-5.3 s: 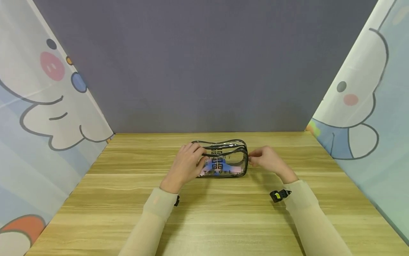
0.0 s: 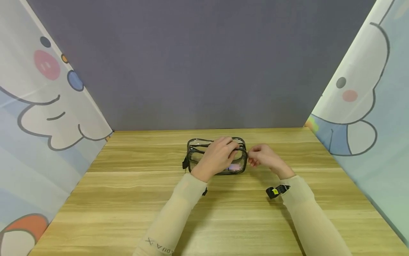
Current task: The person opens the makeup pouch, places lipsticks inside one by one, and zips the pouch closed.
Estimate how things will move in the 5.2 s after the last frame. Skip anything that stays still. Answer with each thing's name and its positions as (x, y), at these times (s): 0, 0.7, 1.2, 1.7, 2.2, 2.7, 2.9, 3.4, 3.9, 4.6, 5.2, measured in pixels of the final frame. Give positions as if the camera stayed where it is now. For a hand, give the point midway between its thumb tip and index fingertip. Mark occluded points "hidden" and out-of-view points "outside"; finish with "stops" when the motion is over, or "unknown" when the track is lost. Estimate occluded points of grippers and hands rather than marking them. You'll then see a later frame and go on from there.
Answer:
left hand: (238, 152) (239, 152) (239, 153) (239, 153) (239, 153) (239, 153) (238, 153) (229, 155) (229, 155) (229, 156) (219, 158)
right hand: (249, 159) (250, 156) (249, 154) (249, 150) (247, 148) (246, 148) (246, 147) (246, 148) (243, 147) stops

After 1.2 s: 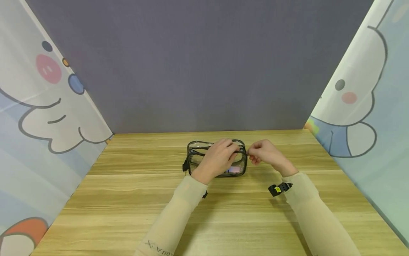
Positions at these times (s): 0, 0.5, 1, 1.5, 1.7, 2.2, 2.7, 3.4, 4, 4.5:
left hand: (239, 155) (239, 155) (239, 155) (239, 155) (238, 155) (229, 157) (229, 157) (229, 158) (219, 160) (220, 159)
right hand: (250, 156) (249, 152) (247, 150) (246, 150) (246, 149) (246, 150) (243, 149) stops

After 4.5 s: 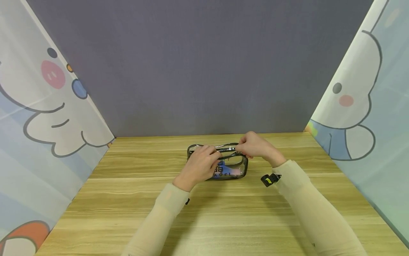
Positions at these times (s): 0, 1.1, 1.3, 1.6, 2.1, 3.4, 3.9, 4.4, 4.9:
right hand: (242, 152) (238, 150) (237, 150) (234, 150) (234, 149) (228, 148) (235, 149) (233, 151) (236, 158)

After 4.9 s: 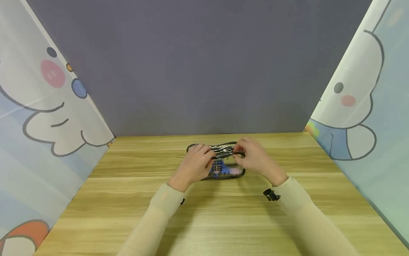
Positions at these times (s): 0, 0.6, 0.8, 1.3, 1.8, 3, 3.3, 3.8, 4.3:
left hand: (213, 161) (223, 156) (225, 153) (230, 152) (228, 153) (224, 155) (220, 154) (219, 153) (212, 153)

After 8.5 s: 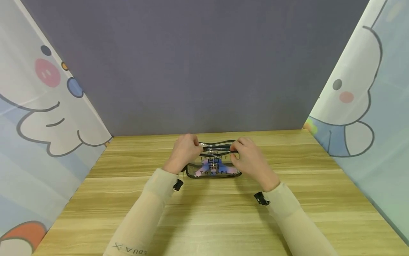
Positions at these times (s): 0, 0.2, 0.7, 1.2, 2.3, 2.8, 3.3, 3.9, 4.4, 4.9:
left hand: (195, 150) (195, 151) (196, 151) (197, 152) (190, 154) (186, 153) stops
right hand: (232, 155) (227, 156) (213, 159) (205, 159) stops

